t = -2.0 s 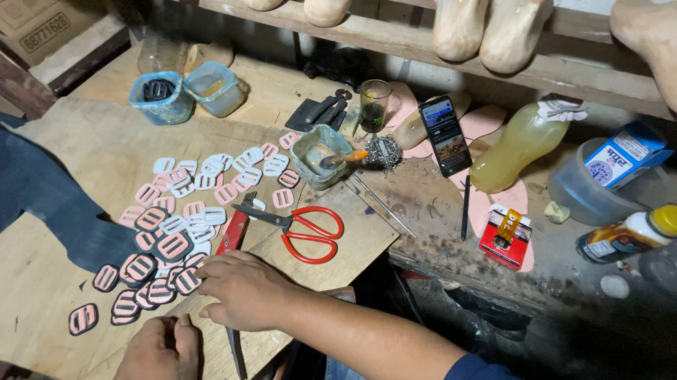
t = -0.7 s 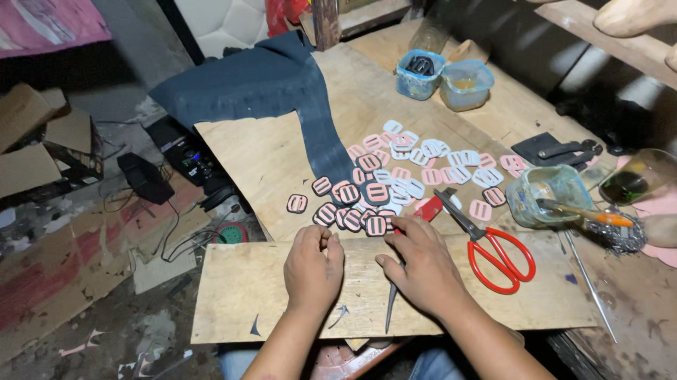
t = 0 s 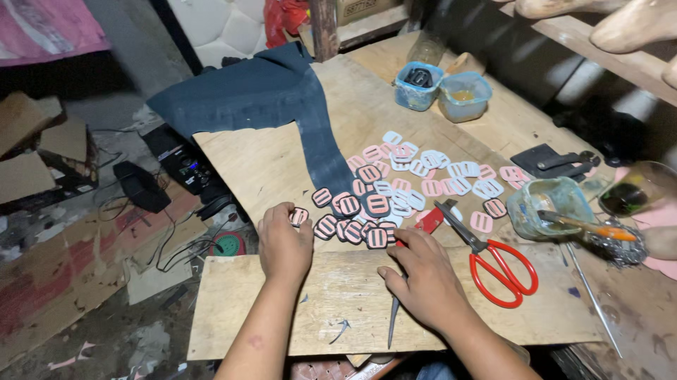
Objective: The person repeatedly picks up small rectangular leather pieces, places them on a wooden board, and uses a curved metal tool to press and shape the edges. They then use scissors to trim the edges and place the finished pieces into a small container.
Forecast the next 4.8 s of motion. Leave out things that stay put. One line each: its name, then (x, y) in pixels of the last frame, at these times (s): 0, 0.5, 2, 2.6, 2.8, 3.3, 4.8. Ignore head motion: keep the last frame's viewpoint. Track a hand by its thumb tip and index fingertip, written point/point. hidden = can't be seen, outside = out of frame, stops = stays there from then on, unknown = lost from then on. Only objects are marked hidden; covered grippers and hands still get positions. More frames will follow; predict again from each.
black-edged pink buckle: (299, 217) (299, 220) (378, 337) (382, 366) (382, 370) (372, 335) (375, 341)
curved-head hammer with wooden handle: (396, 306) (396, 306) outside outside outside (457, 356) outside
left hand: (307, 221)/(292, 207) (303, 221)/(295, 209) (365, 336)/(367, 322) (378, 363)/(382, 353) (375, 366)/(380, 361) (366, 363)/(369, 348) (369, 349)/(370, 325)
right hand: (383, 272)/(390, 250) (385, 271)/(393, 249) outside outside outside (440, 375)/(447, 344) outside

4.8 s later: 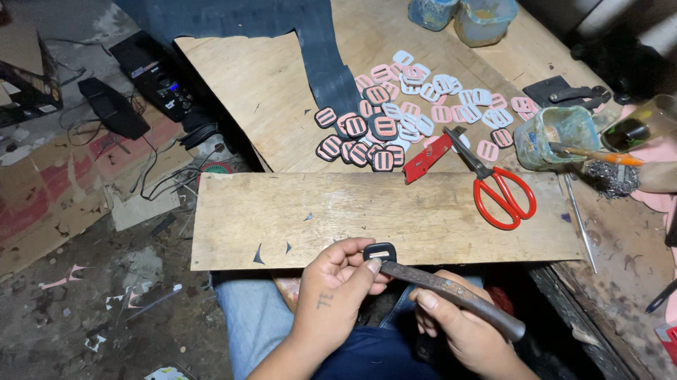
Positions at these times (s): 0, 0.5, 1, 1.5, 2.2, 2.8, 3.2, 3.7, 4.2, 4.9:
black-edged pink buckle: (380, 255) (380, 254) (367, 245) (372, 241) (375, 235) (385, 237) (409, 249) (417, 262) (416, 282) (387, 261)
curved-head hammer with wooden handle: (450, 301) (443, 298) (441, 277) (449, 258) (434, 255) (470, 263) (458, 301) (452, 312) (454, 340) (487, 293)
left hand: (373, 263)/(374, 242) (375, 268)/(376, 253) (361, 259)/(364, 243) (382, 257)/(371, 235) (377, 251)/(376, 215) (383, 244)/(385, 221) (404, 253)/(413, 225) (406, 259)/(419, 236) (403, 277)/(417, 261) (379, 262)/(380, 255)
right hand: (421, 296)/(414, 302) (409, 288)/(410, 287) (428, 286)/(434, 269) (431, 265)/(432, 244) (416, 259)/(416, 236) (459, 268)/(457, 249) (460, 257)/(426, 268) (447, 272)/(415, 293) (431, 292)/(411, 310) (493, 278)/(471, 281)

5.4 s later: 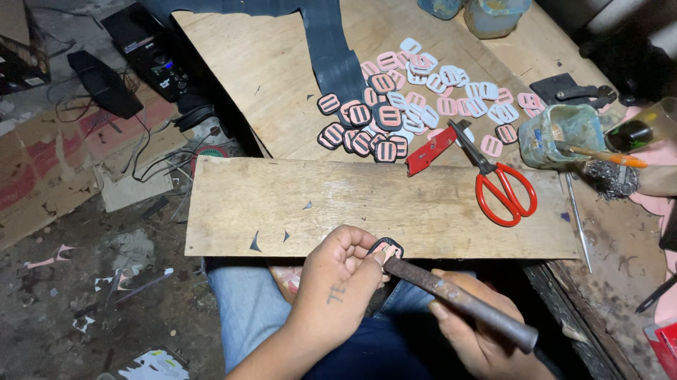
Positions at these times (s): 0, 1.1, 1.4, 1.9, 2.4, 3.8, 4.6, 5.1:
black-edged pink buckle: (385, 251) (369, 227) (365, 219) (364, 219) (361, 214) (444, 70) outside outside
curved-head hammer with wooden handle: (460, 304) (435, 264) (414, 251) (413, 230) (440, 235) stops
left hand: (386, 253)/(384, 247) (363, 230)/(360, 218) (353, 230)/(358, 219) (356, 237)/(360, 220) (352, 211)/(352, 207) (368, 189)/(356, 183) (365, 205)/(355, 200) (368, 186)/(357, 182)
right hand: (440, 315)/(439, 284) (412, 270)/(414, 245) (400, 261)/(396, 220) (401, 243)/(393, 212) (409, 232)/(406, 201) (449, 59)/(446, 51) outside (390, 117)/(382, 95)

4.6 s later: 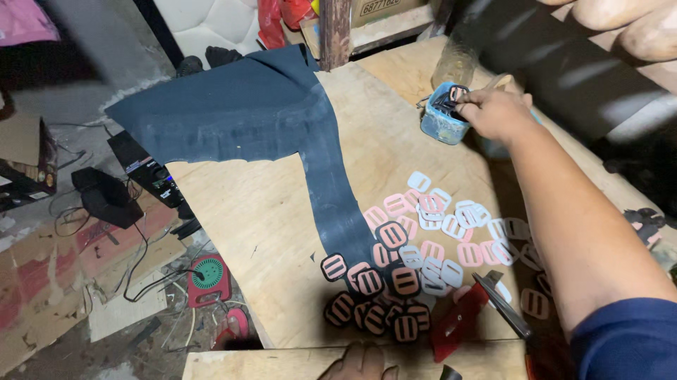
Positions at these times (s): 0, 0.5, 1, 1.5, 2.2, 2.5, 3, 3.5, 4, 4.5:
black-edged pink buckle: (406, 326) (406, 326) (404, 326) outside outside outside outside outside stops
red-handled scissors: (520, 327) (520, 327) (520, 327) (520, 327) (531, 336) outside outside outside outside outside
left hand: (384, 370)/(371, 360) (389, 368)/(374, 361) (389, 368)/(375, 360) outside/(402, 355) outside outside outside outside outside outside
right hand: (451, 108)/(453, 94) (407, 275)/(395, 247) (400, 331)/(410, 302) outside (544, 374)/(552, 338) outside outside outside outside outside

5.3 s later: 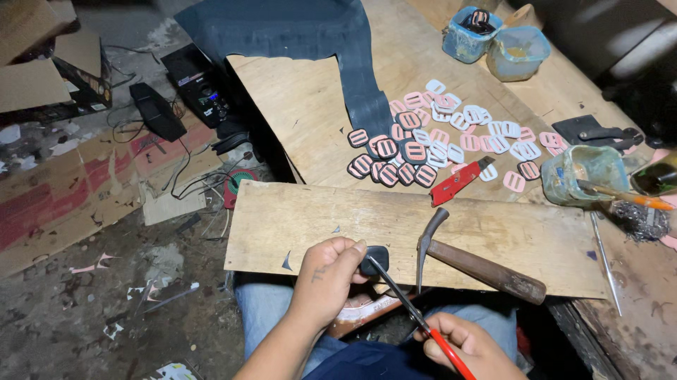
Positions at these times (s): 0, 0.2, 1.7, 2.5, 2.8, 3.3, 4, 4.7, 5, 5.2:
black-edged pink buckle: (373, 261) (373, 261) (375, 255) (373, 251) (371, 254) (373, 258) (366, 254) (406, 281) (408, 288) (410, 289)
red-handled scissors: (418, 317) (417, 318) (414, 315) (413, 321) (414, 320) (414, 319) (495, 257) (519, 219) stops
left hand: (362, 248)/(371, 263) (362, 248)/(367, 265) (363, 249)/(369, 255) (363, 254)/(364, 244) (356, 243)/(362, 248) (359, 246)/(370, 258) (361, 255)/(364, 248) (404, 290)/(405, 268) (407, 302)/(408, 282) (410, 300)/(413, 284)
right hand: (425, 350)/(420, 340) (427, 350)/(430, 347) (422, 344)/(414, 341) (419, 348)/(406, 344) (422, 347)/(408, 343) (420, 345)/(412, 344) (498, 288)/(521, 275) (443, 285)/(441, 265) (420, 291)/(419, 272) (420, 300)/(421, 277)

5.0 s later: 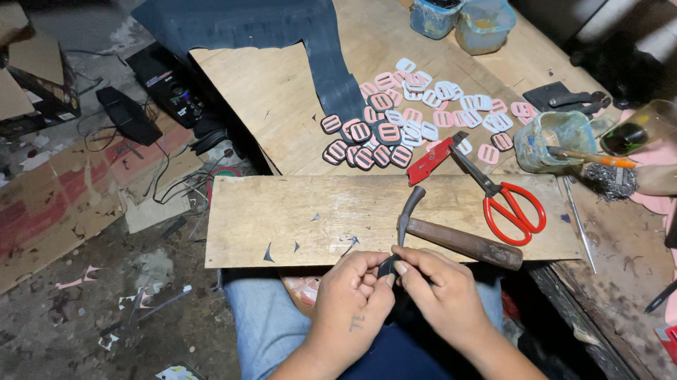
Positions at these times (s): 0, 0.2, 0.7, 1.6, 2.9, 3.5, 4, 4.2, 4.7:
black-edged pink buckle: (389, 267) (392, 268) (388, 268) (385, 260) (362, 226) (355, 231) stops
curved-head hammer with wooden handle: (452, 240) (452, 240) (452, 240) (452, 240) (442, 236) (409, 235) (378, 239) (381, 235) (433, 262)
left hand: (388, 280)/(389, 261) (391, 278)/(393, 263) (387, 278)/(389, 253) (375, 263)/(382, 253) (351, 239)/(357, 225) (356, 241)/(353, 219) (354, 242)/(342, 206) (353, 243)/(336, 201) (346, 226)/(351, 211)
right hand: (401, 269)/(399, 251) (402, 278)/(402, 256) (403, 287)/(396, 275) (396, 264)/(398, 253) (416, 244)/(428, 217) (419, 252)/(410, 233) (386, 260)/(381, 252) (394, 258)/(385, 238) (414, 280)/(416, 252)

